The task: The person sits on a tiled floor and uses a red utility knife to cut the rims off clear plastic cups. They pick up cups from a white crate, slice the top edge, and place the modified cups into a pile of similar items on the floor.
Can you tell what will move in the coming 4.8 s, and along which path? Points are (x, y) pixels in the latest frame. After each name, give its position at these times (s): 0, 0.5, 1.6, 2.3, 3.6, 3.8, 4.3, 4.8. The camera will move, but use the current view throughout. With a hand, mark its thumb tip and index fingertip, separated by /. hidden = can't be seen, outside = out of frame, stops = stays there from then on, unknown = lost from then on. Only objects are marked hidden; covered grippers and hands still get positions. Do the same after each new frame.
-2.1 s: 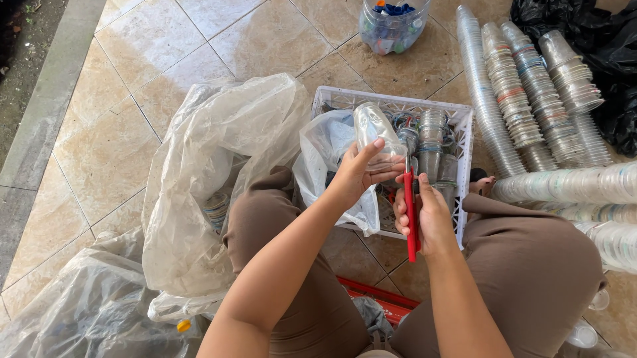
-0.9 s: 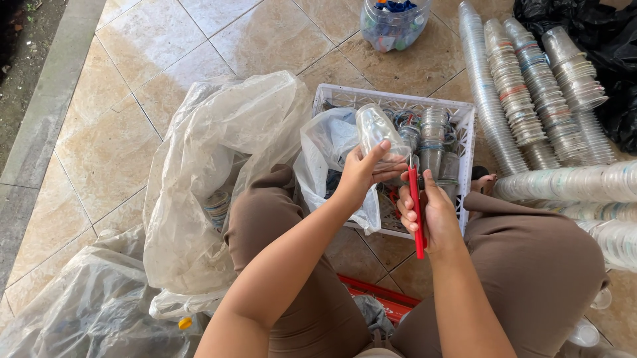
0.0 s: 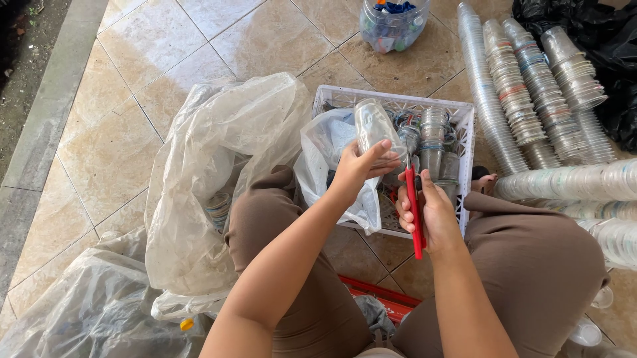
left hand: (386, 142)/(379, 144) (389, 144)/(377, 144) (378, 135)/(367, 137) (387, 140)/(356, 129) (398, 146)/(370, 135) (389, 138)/(361, 131) stops

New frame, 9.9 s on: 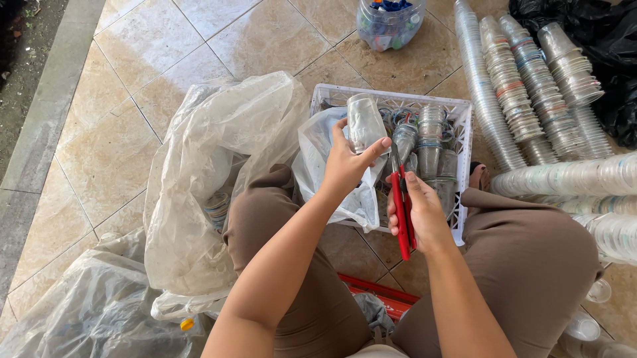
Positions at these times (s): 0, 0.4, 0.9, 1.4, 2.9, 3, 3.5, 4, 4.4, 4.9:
red utility knife: (400, 206) (401, 206) (400, 205) (399, 206) (421, 195) (421, 195) (473, 187) (419, 226) (415, 221) (412, 185)
clear plastic cup: (367, 125) (367, 125) (371, 127) (372, 126) (391, 137) (397, 136) (410, 191) (410, 191) (415, 192) (397, 111)
left hand: (392, 137)/(352, 121) (392, 136)/(351, 118) (387, 135)/(355, 126) (386, 134)/(355, 119) (411, 162)/(374, 128) (412, 166)/(381, 130) (379, 155)/(374, 140) (374, 164)/(375, 149) (372, 175)/(376, 159) (381, 133)/(386, 144)
right hand: (412, 172)/(390, 180) (413, 172)/(390, 180) (411, 173)/(390, 179) (411, 174)/(390, 180) (406, 173)/(411, 172) (407, 172)/(412, 173) (477, 159)/(478, 164) (413, 221)/(416, 220) (408, 214)/(423, 212) (397, 181)/(404, 150)

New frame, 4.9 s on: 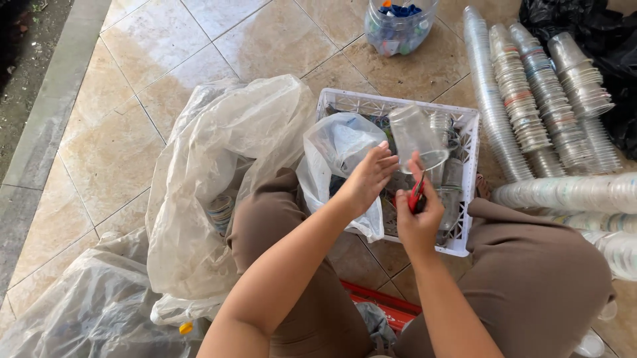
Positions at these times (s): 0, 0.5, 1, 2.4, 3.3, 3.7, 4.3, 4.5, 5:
red utility knife: (416, 195) (424, 203) (434, 194) (320, 65) (384, 113) (479, 208) (619, 229) outside outside
clear plastic cup: (417, 138) (397, 144) (412, 150) (263, 136) (277, 162) (400, 211) outside outside outside
left hand: (386, 141)/(390, 152) (381, 139)/(375, 148) (380, 138)/(402, 170) (259, 136)/(299, 122) (295, 146)/(315, 136) (435, 210)/(395, 151) (420, 205)/(399, 141) (404, 193)/(410, 169) (396, 211)/(392, 172)
right hand: (401, 191)/(409, 160) (410, 192)/(414, 170) (412, 181)/(420, 179) (293, 49)/(296, 48) (364, 124)/(372, 123) (449, 179)/(448, 171) (584, 206)/(590, 214) outside outside

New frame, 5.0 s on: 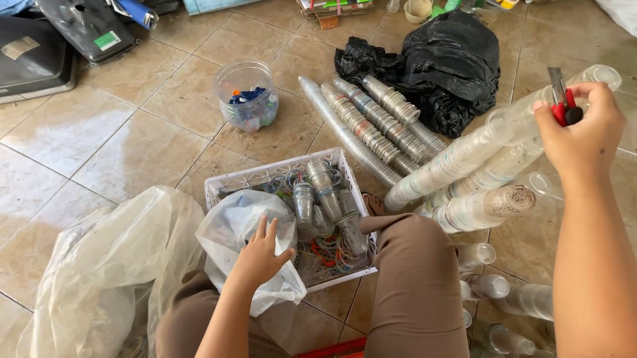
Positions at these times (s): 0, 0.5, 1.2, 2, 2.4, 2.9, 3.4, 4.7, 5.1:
red utility knife: (563, 104) (516, 122) (501, 129) (368, 193) (345, 182) (341, 178) (344, 179) (335, 209) (329, 200)
clear plastic cup: (520, 119) (497, 136) (482, 144) hidden hidden hidden hidden hidden hidden
clear plastic cup with yellow rim: hidden hidden hidden hidden hidden hidden (302, 262) (277, 211) (280, 214)
left hand: (289, 251)/(273, 221) (291, 252)/(277, 225) (294, 252)/(277, 226) (315, 268)/(317, 258) (314, 263)/(289, 252) (317, 275)/(295, 260) (317, 262)/(293, 253) (301, 221)/(275, 193) (303, 228)/(276, 192)
right hand: (544, 105)/(570, 95) (501, 130)/(517, 121) (485, 140)/(508, 122) (349, 185)/(358, 196) (337, 188)/(339, 173) (333, 183)/(333, 170) (335, 182)/(339, 174) (327, 194)/(320, 202) (320, 209)/(320, 197)

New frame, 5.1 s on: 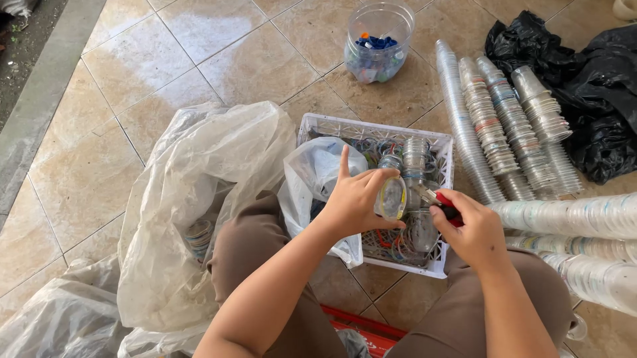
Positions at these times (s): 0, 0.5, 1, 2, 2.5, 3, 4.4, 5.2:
red utility knife: (445, 205) (432, 233) (449, 213) (433, 217) (428, 215) (423, 215) stops
clear plastic cup with yellow rim: (387, 197) (396, 210) (391, 208) (383, 214) (379, 211) (378, 209) (384, 206) (387, 201)
left hand: (404, 222)/(395, 173) (404, 249)/(404, 188) (401, 238)/(400, 185) (388, 239)/(397, 184) (386, 236)/(394, 181) (382, 233)/(394, 177) (384, 226)/(402, 173) (385, 227)/(405, 168)
right hand: (430, 210)/(435, 197) (412, 241)/(408, 239) (423, 213)/(425, 213) (414, 210)/(424, 209) (410, 209)/(419, 209) (403, 211)/(412, 209) (408, 215)/(416, 215) (407, 216)/(412, 221)

